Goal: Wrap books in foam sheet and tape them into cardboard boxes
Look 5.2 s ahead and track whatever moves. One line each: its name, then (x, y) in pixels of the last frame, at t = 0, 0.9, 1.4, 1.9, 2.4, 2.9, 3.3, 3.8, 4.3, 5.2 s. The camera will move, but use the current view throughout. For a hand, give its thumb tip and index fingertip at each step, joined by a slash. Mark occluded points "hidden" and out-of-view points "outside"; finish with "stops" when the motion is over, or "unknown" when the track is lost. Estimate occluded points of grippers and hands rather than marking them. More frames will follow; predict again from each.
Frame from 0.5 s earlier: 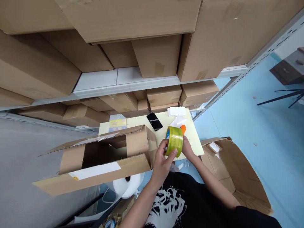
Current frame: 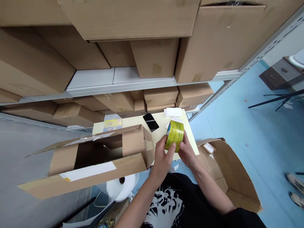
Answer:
yellow-green tape roll: (175, 136) (172, 133) (171, 132) (171, 132) (172, 131) (172, 130) (173, 130) (178, 126) (176, 126) (174, 126)
left hand: (174, 142)/(176, 143) (172, 140)/(173, 137) (172, 141)/(170, 140) (171, 142)/(170, 141) (170, 140)/(172, 138) (170, 141)/(172, 138) (171, 141)/(173, 137) (167, 140)/(170, 128) (172, 136)/(177, 132) (175, 133)/(178, 136)
right hand: (181, 142)/(177, 125) (176, 140)/(178, 123) (174, 139)/(178, 123) (174, 139)/(178, 123) (175, 138)/(179, 121) (176, 138)/(179, 121) (176, 136)/(179, 120) (181, 129)/(182, 119) (182, 127)/(181, 118) (174, 140)/(176, 120)

